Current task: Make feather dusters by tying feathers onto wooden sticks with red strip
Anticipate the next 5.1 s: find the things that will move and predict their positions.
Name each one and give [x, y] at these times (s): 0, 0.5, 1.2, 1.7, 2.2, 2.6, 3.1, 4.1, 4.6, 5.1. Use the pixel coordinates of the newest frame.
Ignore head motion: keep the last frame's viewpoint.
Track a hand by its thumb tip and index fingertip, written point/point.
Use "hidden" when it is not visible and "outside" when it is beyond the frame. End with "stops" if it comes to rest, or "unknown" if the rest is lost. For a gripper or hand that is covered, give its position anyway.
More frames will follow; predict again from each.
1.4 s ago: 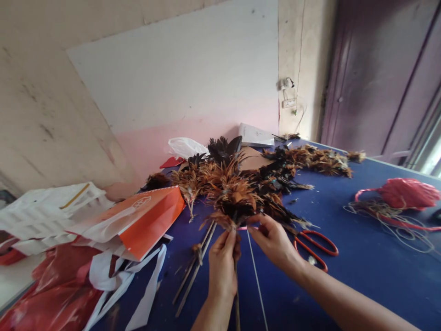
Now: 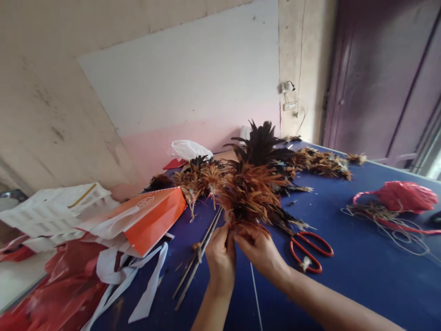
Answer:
feather duster on wooden stick: [249, 193] [261, 203] [276, 198] [269, 190] [262, 194] [252, 197] [242, 201] [252, 199] [234, 203] [234, 200]
red tying strip: hidden hidden [236, 212] [239, 209] hidden hidden hidden hidden hidden [240, 235]
left hand: [234, 232]/[236, 223] [243, 236]/[246, 222] [248, 237]/[256, 222] [258, 234]/[256, 228] [255, 233]/[262, 243] [248, 230]/[249, 233] [242, 229]/[241, 240] [246, 233]/[250, 248] [238, 231]/[238, 236] [235, 229]/[239, 239]
right hand: [237, 236]/[236, 245] [246, 226]/[246, 233] [256, 220]/[267, 233] [258, 222]/[261, 228] [259, 230]/[264, 241] [252, 224]/[253, 232] [249, 235]/[250, 245] [250, 229]/[248, 230] [243, 241]/[237, 244] [244, 235]/[245, 241]

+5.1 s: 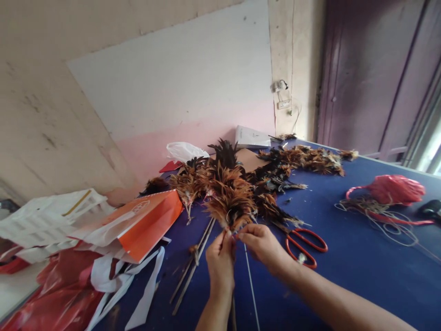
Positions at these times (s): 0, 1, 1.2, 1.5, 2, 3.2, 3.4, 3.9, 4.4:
feather duster on wooden stick: [229, 200] [223, 196] [226, 196] [221, 197] [217, 199] [216, 199] [215, 198] [213, 196] [217, 196]
red tying strip: [236, 235] [233, 248] [241, 235] [244, 234] [249, 236] [242, 236] [234, 236] [243, 235] hidden
small brown feather tuft: hidden hidden hidden hidden hidden [252, 224] [247, 225] [226, 213] [220, 210]
left hand: [230, 230]/[234, 240] [226, 232]/[231, 242] [229, 232]/[229, 233] [225, 230]/[226, 236] [222, 230]/[224, 234] [223, 228]/[224, 235] [222, 229]/[224, 235] [211, 228]/[222, 232] [221, 230]/[228, 233]
right hand: [239, 236]/[240, 242] [241, 256]/[244, 264] [253, 234]/[255, 241] [260, 233]/[261, 241] [270, 199]/[273, 203] [258, 224]/[264, 229] [249, 232]/[253, 234] [232, 220]/[235, 223] [224, 224]/[225, 227]

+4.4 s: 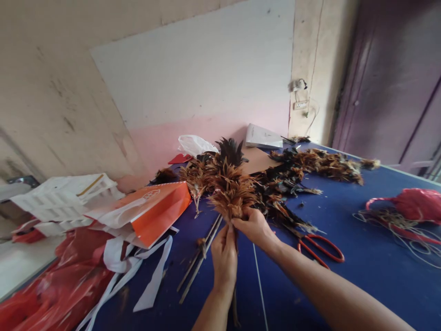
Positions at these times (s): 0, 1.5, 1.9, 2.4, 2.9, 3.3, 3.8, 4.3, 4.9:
feather duster on wooden stick: [231, 191] [271, 188] [310, 210] [303, 206] [247, 186] [243, 191] [244, 194] [245, 195] [235, 199]
left hand: [234, 226]/[240, 230] [247, 241]/[255, 246] [263, 258]/[270, 257] [265, 257]/[271, 254] [237, 226]/[239, 240] [242, 228]/[242, 240] [246, 229]/[247, 232] [247, 230]/[247, 239] [236, 232]/[237, 233]
right hand: [235, 221]/[236, 223] [237, 232]/[240, 237] [255, 230]/[255, 232] [263, 236]/[262, 236] [255, 233]/[250, 235] [250, 234]/[249, 237] [253, 230]/[254, 243] [257, 220]/[260, 238] [258, 220]/[258, 232]

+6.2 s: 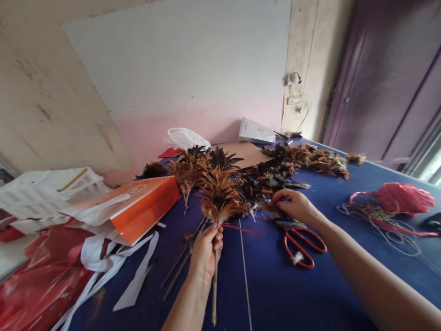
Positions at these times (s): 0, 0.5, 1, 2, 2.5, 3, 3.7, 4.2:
feather duster on wooden stick: [219, 195] [220, 195] [219, 194] [231, 191] [228, 192] [232, 190] [240, 191] [232, 189]
red tying strip: [242, 229] [240, 230] [242, 230] [243, 233] [244, 234] hidden hidden [229, 231]
dark feather tuft: [274, 210] [282, 251] stops
brown and black feather tuft: hidden hidden [263, 220] [251, 254] [222, 278] [235, 211] [242, 214] hidden
left hand: [218, 227]/[220, 225] [221, 225]/[221, 225] [220, 225]/[220, 225] [227, 225]/[228, 224] [225, 225]/[228, 231] [228, 224]/[231, 224] [231, 226]/[236, 230] [225, 223]/[229, 234]
right hand: [281, 204]/[273, 201] [263, 220]/[261, 221] [265, 221]/[261, 221] [233, 240]/[229, 237] [228, 253]/[217, 251] [232, 228]/[234, 238] [232, 228]/[236, 228] [232, 235]/[232, 243]

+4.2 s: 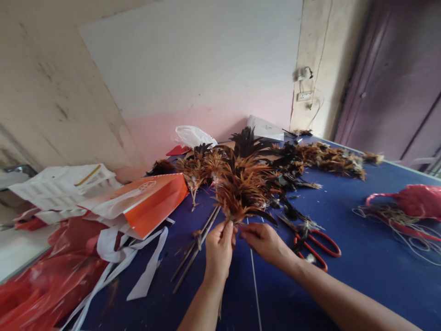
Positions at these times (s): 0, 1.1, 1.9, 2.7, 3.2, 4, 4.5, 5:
feather duster on wooden stick: [241, 187] [270, 189] [262, 190] [241, 193] [237, 191] [212, 186] stops
red tying strip: [238, 229] [248, 261] hidden [246, 228] [243, 229] [238, 217] [239, 219] [241, 220]
left hand: [234, 221]/[238, 232] [244, 230]/[248, 239] [245, 239]/[253, 241] [242, 225]/[241, 235] [239, 224]/[239, 232] [215, 219]/[217, 218] [220, 217]/[221, 220] [222, 218]/[224, 221]
right hand: [241, 233]/[241, 241] [244, 247]/[250, 268] unknown

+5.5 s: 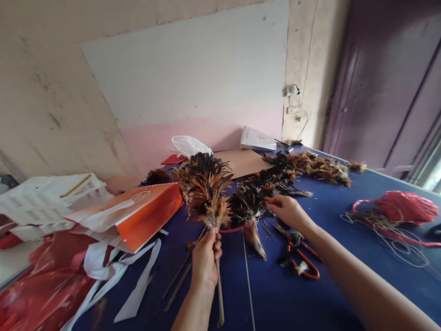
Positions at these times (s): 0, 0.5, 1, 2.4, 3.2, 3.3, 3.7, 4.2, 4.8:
feather duster on wooden stick: [209, 196] [205, 193] [213, 194] [228, 192] [250, 193] [250, 191] [250, 190] [233, 195] [234, 202]
red tying strip: [232, 230] [230, 227] [233, 230] hidden [229, 224] [229, 224] [231, 224] [210, 230] [214, 229]
light brown feather tuft: [254, 237] [249, 237] [253, 213] [233, 216] hidden hidden hidden hidden hidden
left hand: [218, 228]/[219, 231] [214, 227]/[215, 229] [221, 228]/[221, 233] [231, 232]/[234, 237] [241, 243]/[246, 242] [242, 244]/[248, 246] [243, 242]/[248, 243] [231, 232]/[232, 242] [233, 232]/[232, 241]
right hand: [268, 207]/[268, 206] [259, 249]/[260, 247] [253, 224]/[253, 225] [237, 231]/[236, 227] [236, 245]/[240, 259] [236, 244]/[239, 258] [240, 247]/[243, 260] [248, 256]/[255, 271] [244, 276]/[245, 276]

